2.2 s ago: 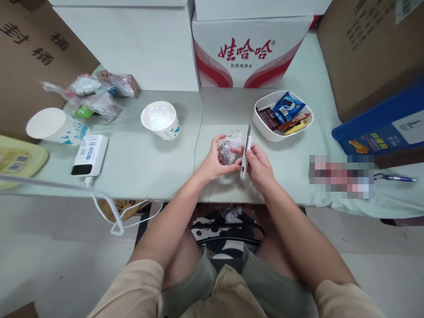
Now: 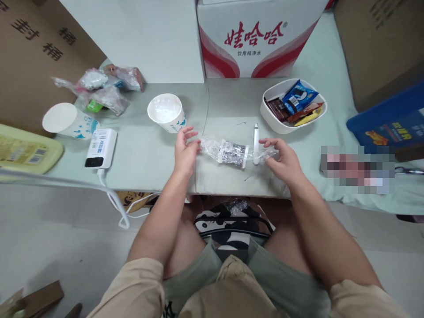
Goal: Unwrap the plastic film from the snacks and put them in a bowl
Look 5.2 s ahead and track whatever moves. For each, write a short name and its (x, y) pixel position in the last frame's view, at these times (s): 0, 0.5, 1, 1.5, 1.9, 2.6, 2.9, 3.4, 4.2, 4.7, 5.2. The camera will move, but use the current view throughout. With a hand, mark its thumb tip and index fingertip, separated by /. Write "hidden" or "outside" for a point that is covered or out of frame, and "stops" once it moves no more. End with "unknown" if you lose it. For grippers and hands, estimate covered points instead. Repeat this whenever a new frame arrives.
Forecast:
dark snack packet with white ends: (233, 154) (232, 155) (227, 156) (225, 171) (254, 165) (277, 106) (273, 108) stops
clear plastic film: (235, 153) (242, 152) (225, 149) (227, 154) (229, 153) (228, 157) (232, 161) (234, 158) (233, 161) (228, 161) (228, 169)
left hand: (200, 143)/(194, 129) (221, 156)/(217, 152) (198, 130)/(198, 138) (212, 127)/(213, 139) (207, 131)/(207, 138) (205, 131)/(205, 138) (210, 134)/(207, 139) (216, 176)/(213, 164) (195, 157)/(188, 159) (200, 147)/(190, 148) (197, 168)/(191, 174)
right hand: (268, 160)/(264, 151) (277, 133)/(277, 130) (241, 163)/(239, 166) (237, 170)/(229, 161) (261, 168)/(255, 163) (276, 95)/(283, 100) (264, 127)/(262, 126) (263, 177)/(259, 176) (274, 161)/(277, 159) (269, 159)/(273, 154) (266, 157)/(270, 150)

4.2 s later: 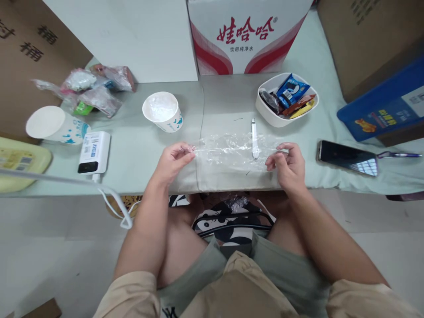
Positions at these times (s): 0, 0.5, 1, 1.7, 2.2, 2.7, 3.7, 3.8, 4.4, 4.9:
clear plastic film: (235, 155) (229, 156) (229, 164) (224, 166) (226, 165) (228, 156) (222, 161) (223, 160) (222, 152) (225, 156)
left hand: (196, 153)/(189, 157) (200, 144)/(190, 146) (199, 165)/(192, 171) (206, 167)/(202, 169) (203, 160)/(198, 162) (200, 150)/(189, 139) (211, 146)/(208, 144) (209, 143)/(205, 139) (214, 145)/(214, 141) (209, 154)/(210, 148)
right hand: (275, 152)/(276, 151) (269, 151)/(272, 146) (265, 150)/(268, 143) (258, 154)/(263, 143) (257, 154)/(262, 143) (268, 162)/(271, 140) (223, 153)/(225, 150) (224, 152)/(224, 149) (228, 153)/(224, 146) (246, 152)/(242, 141)

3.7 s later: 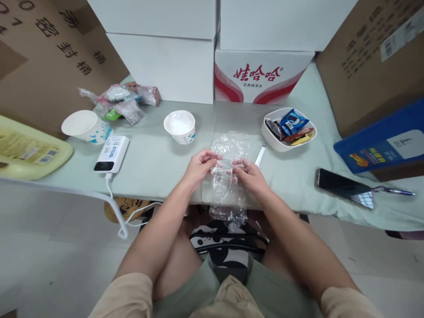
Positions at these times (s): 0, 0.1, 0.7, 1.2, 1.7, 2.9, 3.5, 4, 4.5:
clear plastic film: (229, 175) (229, 174) (228, 168) (230, 171) (232, 172) (234, 160) (211, 134) (183, 129) (182, 129)
left hand: (221, 160)/(217, 158) (219, 158)/(216, 154) (224, 160)/(223, 156) (217, 168)/(218, 162) (225, 169)/(225, 160) (228, 167)/(223, 156) (186, 148)/(186, 148) (173, 146)/(171, 154) (173, 147)/(169, 156)
right hand: (230, 168)/(232, 166) (231, 167)/(231, 165) (235, 168)/(231, 162) (252, 169)/(248, 159) (240, 166)/(244, 167) (234, 167)/(241, 171) (199, 141)/(206, 139) (188, 134)/(183, 136) (188, 143)/(187, 145)

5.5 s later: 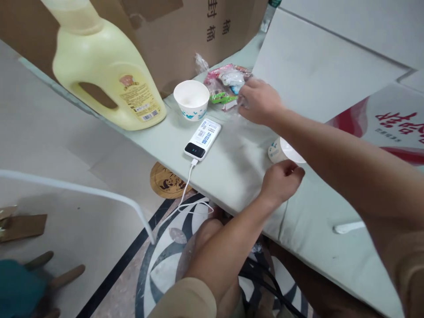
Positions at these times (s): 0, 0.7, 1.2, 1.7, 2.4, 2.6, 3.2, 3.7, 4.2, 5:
white utility knife: (350, 227) (350, 227) (349, 217) (386, 227) (371, 227) (374, 221) (390, 232) stops
reddish-brown snack packet: (240, 102) (343, 230) (330, 181) (351, 199) (349, 177) (354, 203) (346, 212) (355, 217) (359, 220) (410, 250)
clear plastic film: (238, 104) (338, 228) (323, 178) (344, 195) (337, 171) (343, 199) (333, 202) (336, 201) (346, 215) (341, 211)
left hand: (299, 170)/(297, 177) (390, 246)/(361, 221) (346, 193)/(335, 171) (363, 219)/(351, 190) (371, 196)/(339, 163) (367, 214)/(348, 187) (364, 205)/(344, 194) (339, 185)/(319, 170) (357, 223)/(333, 220) (373, 189)/(354, 202)
right hand: (241, 107)/(240, 105) (355, 229)/(354, 214) (353, 220)/(347, 213) (400, 245)/(386, 228) (378, 239)/(364, 226) (378, 233)/(367, 222) (360, 230)/(357, 213) (390, 253)/(376, 243) (362, 243)/(347, 236) (421, 255)/(395, 226)

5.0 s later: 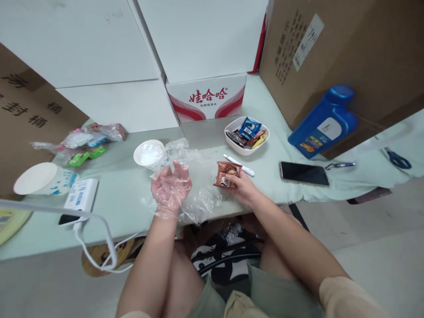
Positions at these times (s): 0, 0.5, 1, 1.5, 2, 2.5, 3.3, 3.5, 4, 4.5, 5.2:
reddish-brown snack packet: (227, 175) (250, 134) (248, 136) (247, 139) (246, 143) stops
clear plastic film: (185, 183) (175, 178) (177, 181) (176, 181) (188, 182) (215, 185) (207, 183) (204, 186) (201, 184) (204, 182) (210, 184)
left hand: (159, 168)/(173, 177) (163, 167)/(169, 175) (164, 167)/(170, 176) (159, 167)/(171, 174) (163, 166)/(176, 174) (189, 177)/(187, 169) (175, 167)/(175, 169) (176, 175)/(176, 174) (182, 173)/(180, 176) (172, 168)/(169, 172) (188, 192)/(185, 173)
right hand: (223, 176)/(221, 165) (246, 133)/(252, 123) (247, 138)/(244, 126) (224, 149)/(224, 140) (212, 174)/(216, 174) (235, 168)/(239, 158) (234, 172)/(234, 169) (229, 174)/(230, 162) (219, 186)/(221, 172) (231, 167)/(237, 171) (232, 171)/(233, 164)

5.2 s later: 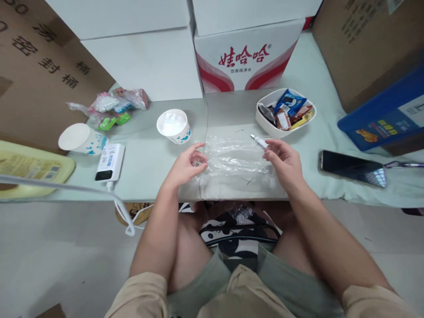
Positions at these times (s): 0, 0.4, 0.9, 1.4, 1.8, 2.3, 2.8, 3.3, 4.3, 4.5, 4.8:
clear plastic film: (234, 163) (229, 162) (233, 171) (225, 178) (219, 179) (228, 173) (228, 173) (223, 169) (221, 176) (226, 168) (225, 162)
left hand: (210, 167)/(207, 147) (202, 156)/(202, 149) (206, 152)/(199, 154) (216, 161)/(208, 158) (196, 143)/(207, 141) (222, 160)/(227, 151) (226, 162)/(227, 157) (222, 165)/(220, 164) (218, 170)/(207, 157) (217, 163)/(210, 144) (218, 159)/(216, 147)
right hand: (263, 151)/(265, 143) (255, 158)/(253, 149) (267, 151)/(268, 146) (251, 164)/(251, 146) (229, 172)/(237, 170) (237, 158)/(239, 159) (236, 163)/(231, 156) (238, 167)/(238, 146) (232, 171)/(236, 143) (237, 163)/(241, 143) (236, 161)/(239, 157)

